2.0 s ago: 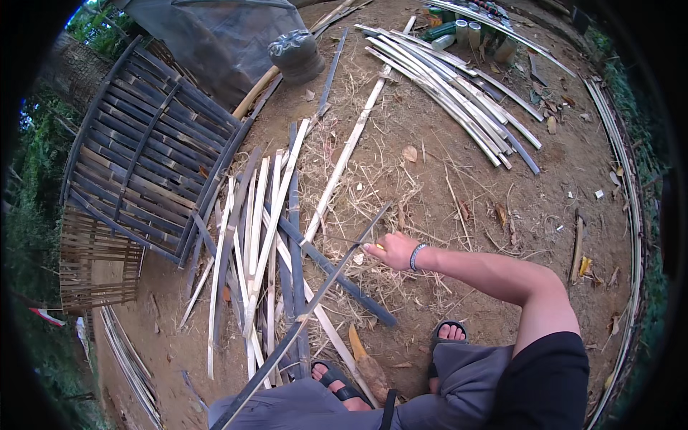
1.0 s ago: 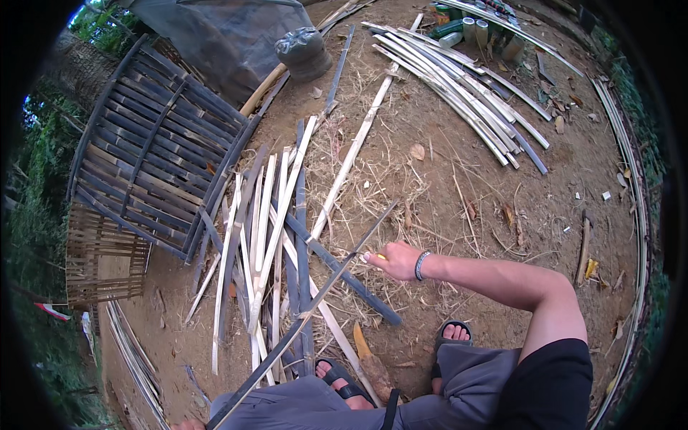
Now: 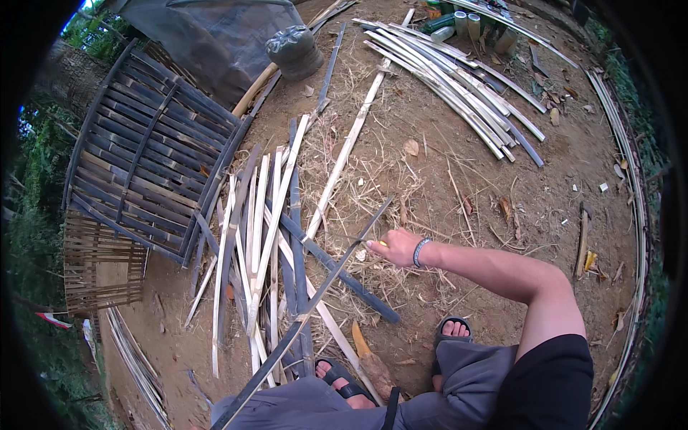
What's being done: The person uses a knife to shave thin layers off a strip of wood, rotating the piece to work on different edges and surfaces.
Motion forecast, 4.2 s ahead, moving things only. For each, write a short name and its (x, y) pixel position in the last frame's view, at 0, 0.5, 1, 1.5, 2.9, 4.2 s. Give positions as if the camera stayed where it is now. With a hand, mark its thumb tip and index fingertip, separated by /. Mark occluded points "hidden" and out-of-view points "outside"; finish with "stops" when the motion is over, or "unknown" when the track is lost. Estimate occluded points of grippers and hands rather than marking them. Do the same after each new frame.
curved knife with yellow handle: (365, 242) (386, 214) (378, 223) (397, 204) (356, 251) (350, 259)
right hand: (368, 243)/(394, 254) (385, 217)/(408, 225) (380, 222)/(402, 229) (398, 204)/(415, 217) (361, 253)/(388, 262) (346, 280)/(380, 287)

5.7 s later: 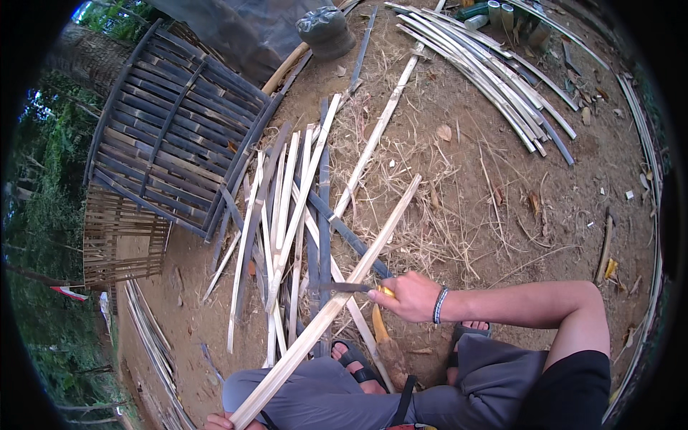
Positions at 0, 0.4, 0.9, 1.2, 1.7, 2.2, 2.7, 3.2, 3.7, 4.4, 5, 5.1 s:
long split bamboo strip: (327, 314) (326, 311) (323, 312) (325, 308) (321, 314) (317, 303) (316, 304) (318, 303) (320, 305) (321, 301) (330, 287) (330, 286)
curved knife with yellow handle: (364, 288) (370, 266) (384, 237) (397, 226) (374, 267) (387, 241) (374, 257) (383, 248) (388, 238) (399, 224) (401, 218) (390, 225)
left hand: outside outside outside outside outside/(177, 429) (165, 429)/(173, 406) outside/(170, 406) outside/(172, 409) outside/(174, 414) outside/(169, 412) (152, 425)/(164, 418) outside/(166, 428)
right hand: (372, 293)/(398, 300) (377, 272)/(402, 282) (388, 240)/(409, 260) (397, 230)/(417, 247) (385, 266)/(410, 275) (393, 244)/(414, 253) (378, 264)/(400, 273) (389, 251)/(411, 263) (395, 242)/(416, 253) (401, 226)/(424, 236) (403, 220)/(427, 231) (395, 226)/(420, 237)

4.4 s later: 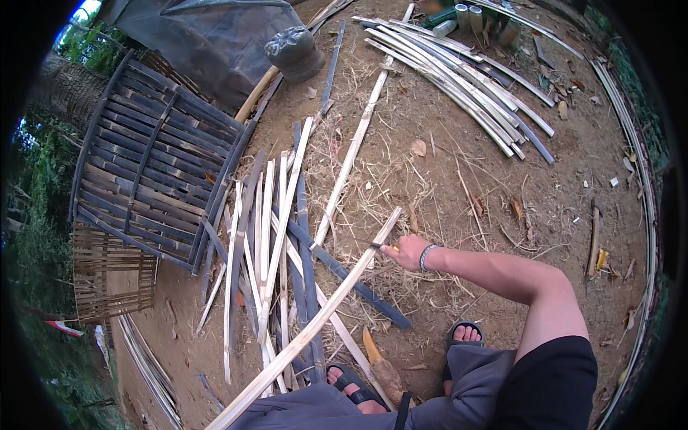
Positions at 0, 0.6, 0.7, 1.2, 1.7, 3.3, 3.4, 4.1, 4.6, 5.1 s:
long split bamboo strip: (310, 331) (316, 317) (316, 316) (323, 318) (322, 321) (326, 328) (325, 328) (236, 392) (77, 284) (72, 288)
curved knife with yellow handle: (381, 246) (382, 240) (371, 249) (406, 218) (383, 238) (371, 254) (371, 255) (413, 185) outside hidden
left hand: outside outside outside outside outside outside outside outside (42, 307)/(49, 280) (36, 280)/(57, 266)
right hand: (383, 249)/(407, 256) (384, 243)/(409, 251) (376, 250)/(403, 257) (407, 222)/(428, 229) (385, 239)/(408, 246) (382, 248)/(408, 255) (381, 252)/(406, 258) (411, 182)/(435, 191) (335, 13)/(362, 33) (96, 91)/(126, 68)

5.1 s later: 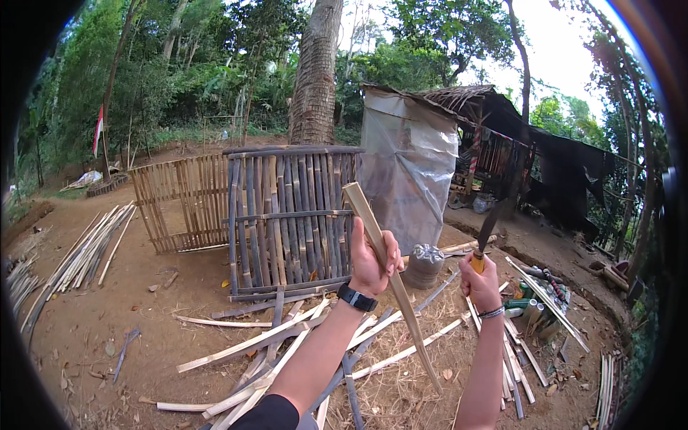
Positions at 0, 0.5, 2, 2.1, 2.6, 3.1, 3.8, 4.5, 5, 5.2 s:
long split bamboo strip: (391, 274) (419, 292) (435, 280) (435, 280) (424, 279) (419, 272) (402, 272) (378, 300) (403, 317) (399, 335)
curved knife with yellow handle: (485, 234) (479, 222) (485, 222) (481, 222) (568, 238) (480, 215) (483, 221) (365, 336) (378, 345) (371, 352)
left hand: (347, 218)/(386, 255) (385, 230)/(415, 282) (430, 234)/(445, 230) (431, 234)/(446, 233) (409, 225)/(431, 228) (398, 215)/(424, 216) (370, 209)/(396, 210) (316, 232)/(347, 251) (348, 262)/(365, 285) (345, 289)/(345, 319)
right hand: (460, 260)/(466, 266) (437, 244)/(435, 232) (452, 236)/(453, 243) (453, 236)/(454, 243) (506, 228)/(499, 240) (437, 249)/(439, 245) (457, 243)/(459, 248) (359, 360)/(372, 351) (369, 366)/(381, 359) (367, 374)/(377, 365)

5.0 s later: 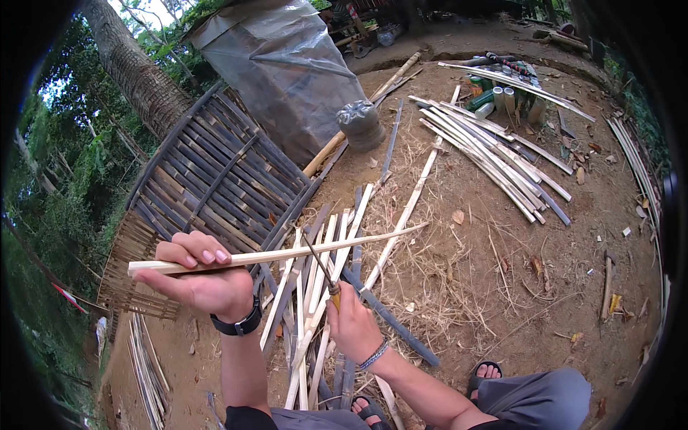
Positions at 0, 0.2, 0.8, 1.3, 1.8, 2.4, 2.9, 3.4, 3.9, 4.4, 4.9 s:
long split bamboo strip: (282, 255) (299, 278) (384, 332) (403, 332) (405, 329) (402, 330) (407, 328) (405, 325) (408, 326) (398, 323) (406, 315)
curved knife with yellow handle: (326, 274) (322, 289) (396, 373) (417, 364) (408, 350) (420, 328) (411, 343) (408, 349) (419, 329) (402, 346) (425, 305)
left hand: (137, 278)/(192, 267) (150, 312)/(198, 326) outside outside outside outside outside outside outside outside outside
right hand: (333, 306)/(342, 286) (336, 318)/(342, 298) (430, 377)/(424, 355) (449, 357)/(441, 341) (444, 361)/(437, 347) (443, 343)/(443, 333) (445, 343)/(440, 333) (445, 349)/(441, 339) (449, 336)/(446, 327) (442, 341)/(439, 333) (449, 328)/(444, 320)

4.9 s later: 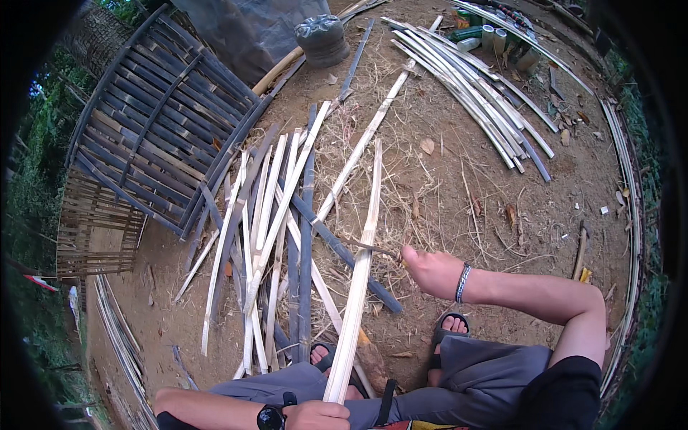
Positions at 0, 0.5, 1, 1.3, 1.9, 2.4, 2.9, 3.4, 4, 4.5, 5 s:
long split bamboo strip: (361, 274) (335, 274) (343, 278) (344, 279) (338, 289) (341, 290) (344, 287) (344, 284) (352, 272) stops
curved knife with yellow handle: (382, 252) (332, 320) (331, 345) (332, 354) (343, 324) (342, 329) (344, 334) (346, 325) (359, 279) stops
right hand: (411, 282)/(405, 271) (386, 325)/(378, 312) (388, 335)/(378, 320) (390, 348)/(379, 333) (393, 328)/(387, 314) (398, 325)/(387, 311) (400, 324)/(389, 310) (404, 314)/(397, 303) (402, 288)/(396, 276) (392, 284)/(394, 273) (403, 293)/(398, 282)

